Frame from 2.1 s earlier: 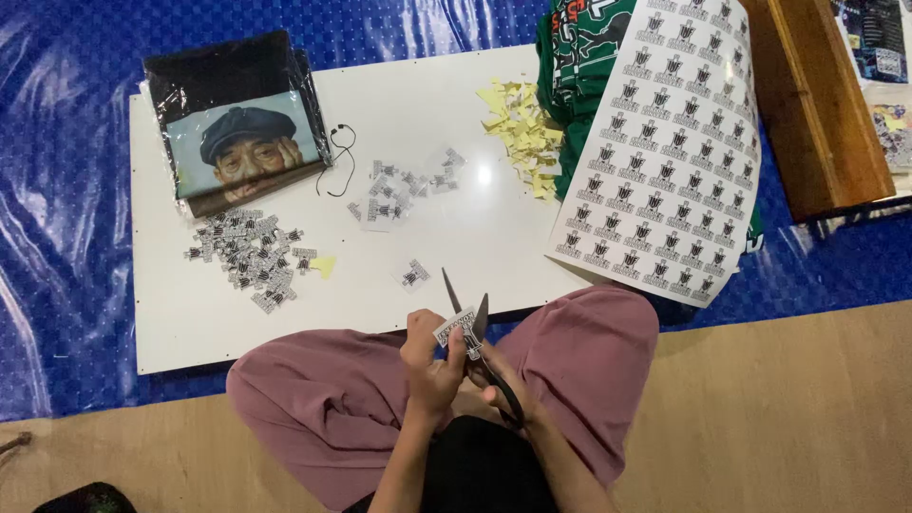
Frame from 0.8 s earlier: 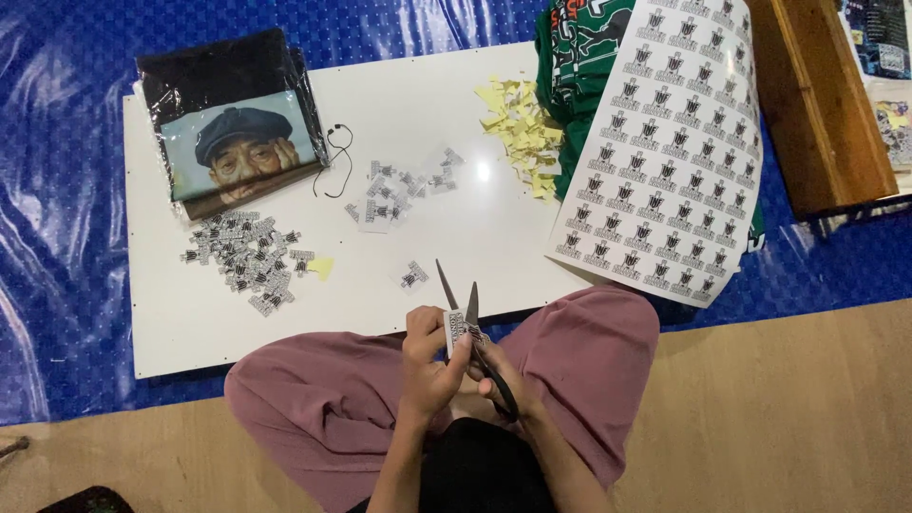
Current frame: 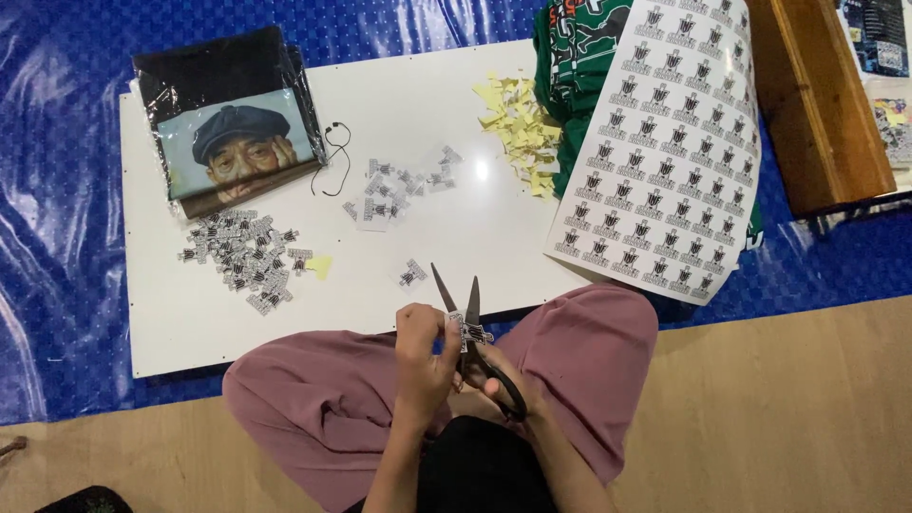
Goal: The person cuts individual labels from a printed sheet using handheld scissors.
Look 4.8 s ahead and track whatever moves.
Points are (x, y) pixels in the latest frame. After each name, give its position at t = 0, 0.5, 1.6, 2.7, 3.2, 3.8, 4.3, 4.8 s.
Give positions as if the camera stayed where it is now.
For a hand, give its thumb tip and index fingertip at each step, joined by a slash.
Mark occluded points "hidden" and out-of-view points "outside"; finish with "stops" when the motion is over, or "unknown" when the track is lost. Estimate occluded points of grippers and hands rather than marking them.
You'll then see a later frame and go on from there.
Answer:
black-handled scissors: (475, 352) (472, 352) (469, 352) (467, 350) (507, 303) (468, 280) (468, 278) (472, 314)
small printed label: (465, 331) (463, 331) (461, 329) (461, 329) (445, 300) (448, 297) (456, 312) (421, 304)
left hand: (457, 322)/(448, 336) (457, 322)/(446, 336) (456, 326)/(450, 337) (458, 324)/(452, 335) (436, 303)/(436, 304) (441, 318)/(443, 313) (458, 315)/(453, 315) (425, 309)/(414, 302)
right hand: (495, 387)/(446, 363) (493, 391)/(445, 371) (480, 398)/(446, 348) (467, 392)/(442, 354) (479, 341)/(476, 295) (464, 321)/(454, 273) (462, 311)/(456, 274) (451, 356)/(445, 307)

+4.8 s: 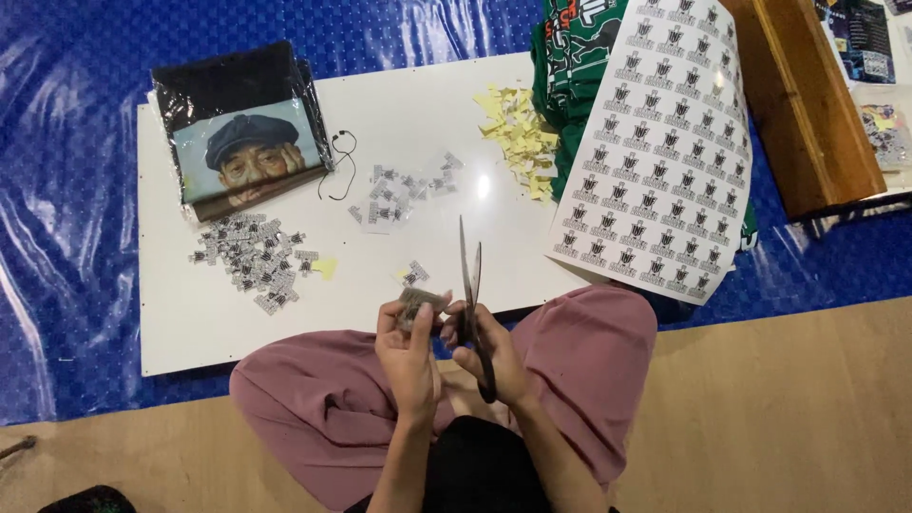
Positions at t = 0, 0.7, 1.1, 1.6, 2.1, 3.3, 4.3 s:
black-handled scissors: (472, 316) (460, 340) (453, 339) (456, 348) stops
small printed label: (422, 306) (414, 312) (419, 321) (425, 327) stops
left hand: (426, 311)/(415, 305) (423, 315)/(428, 309) (432, 319)/(432, 319) (438, 330)/(438, 319) (439, 330)/(440, 324) stops
right hand: (451, 357)/(446, 311) (453, 382)/(434, 339) (457, 390)/(430, 337) (471, 406)/(435, 319) (464, 407)/(439, 320) (467, 407)/(433, 320) (467, 405)/(432, 313)

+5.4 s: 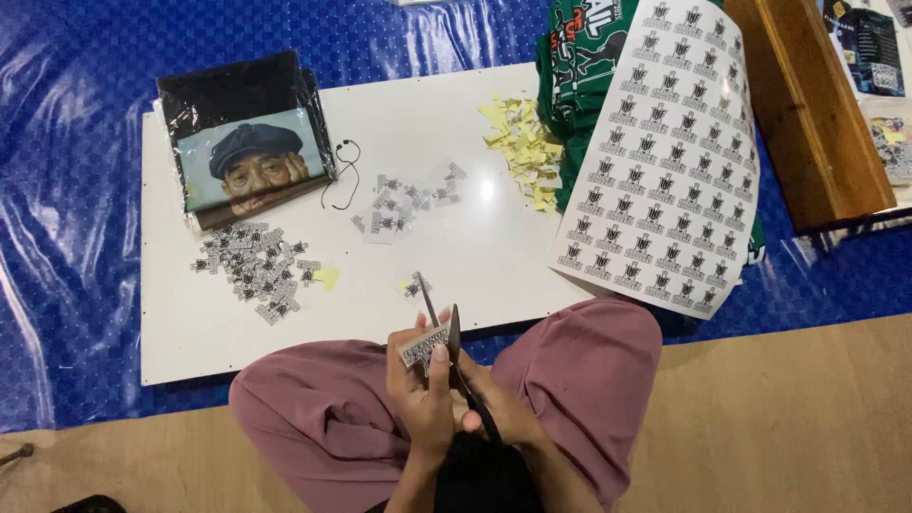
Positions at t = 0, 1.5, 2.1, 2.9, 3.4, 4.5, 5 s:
small printed label: (426, 349) (453, 363) (454, 366) (456, 366) (456, 365) (441, 354) (443, 345)
left hand: (441, 351)/(442, 346) (453, 351)/(454, 356) (454, 356)/(455, 360) (457, 354)/(458, 360) (458, 354)/(458, 358) (450, 346)/(450, 344) (455, 340)/(450, 335)
right hand: (445, 405)/(436, 336) (492, 421)/(441, 361) (491, 418)/(442, 363) (501, 421)/(445, 369) (497, 424)/(448, 374) (485, 416)/(441, 350) (481, 412)/(448, 346)

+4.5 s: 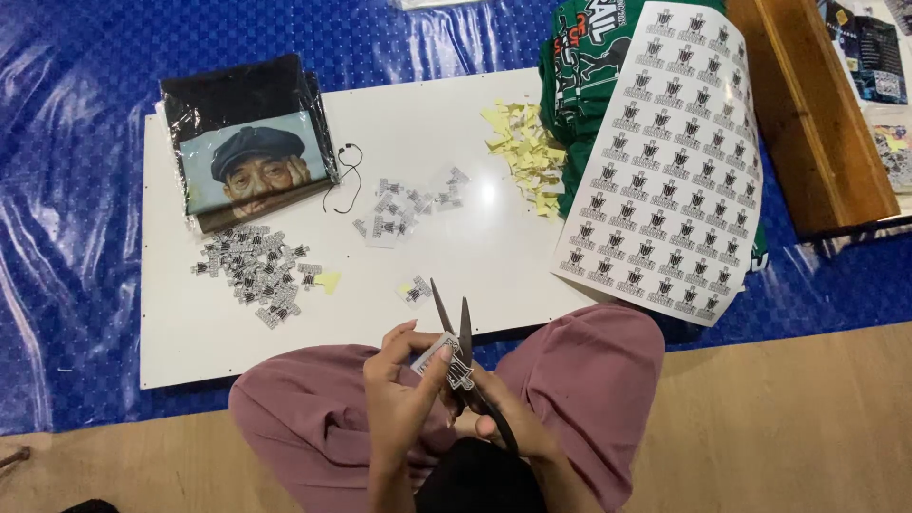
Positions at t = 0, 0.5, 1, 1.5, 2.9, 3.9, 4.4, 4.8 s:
right hand: (487, 423)/(443, 354) (483, 419)/(450, 350) (485, 424)/(448, 356) (468, 402)/(449, 357) (486, 421)/(445, 355) (499, 431)/(449, 367) (500, 432)/(442, 362) (468, 391)/(449, 349)

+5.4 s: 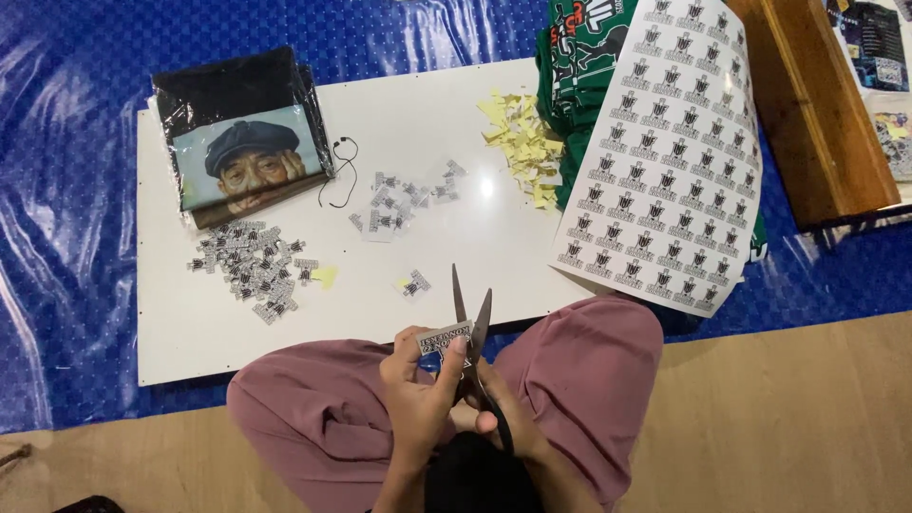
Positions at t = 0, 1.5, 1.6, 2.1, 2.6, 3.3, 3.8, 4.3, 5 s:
black-handled scissors: (472, 363) (474, 368) (473, 369) (469, 373) (466, 377) stops
left hand: (463, 347)/(462, 340) (466, 353)/(461, 349) (463, 352)/(459, 346) (456, 354)/(455, 342) (452, 361)/(450, 347) (443, 364)/(432, 364) (444, 365)/(435, 366) (442, 367)/(433, 361) (451, 363)/(444, 354)
right hand: (484, 419)/(454, 347) (470, 396)/(446, 364) (496, 427)/(444, 367) (487, 432)/(439, 378) (493, 437)/(438, 387) (504, 445)/(440, 403) (485, 437)/(444, 403) (502, 442)/(438, 396) (473, 380)/(446, 402)

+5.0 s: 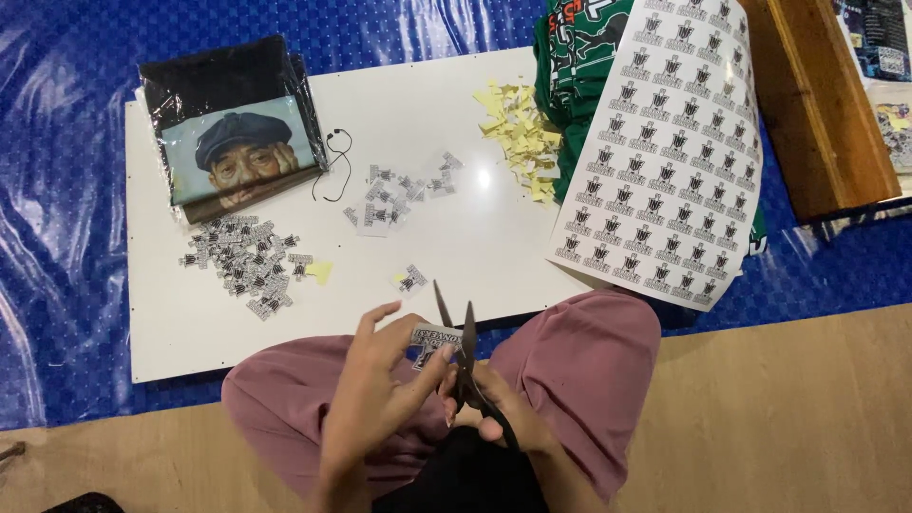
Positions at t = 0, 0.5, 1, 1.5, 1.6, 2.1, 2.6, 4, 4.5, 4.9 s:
small printed label: (435, 343) (446, 355) (451, 361) (456, 364) (456, 364) (445, 357) (444, 338) (443, 342) stops
right hand: (471, 371)/(444, 393) (494, 425)/(444, 378) (503, 430)/(452, 376) (484, 424)/(453, 376) (496, 428)/(452, 383) (493, 430)/(442, 367) (455, 390)/(441, 355) (473, 430)/(438, 353) (462, 409)/(443, 364) (476, 378)/(449, 366)

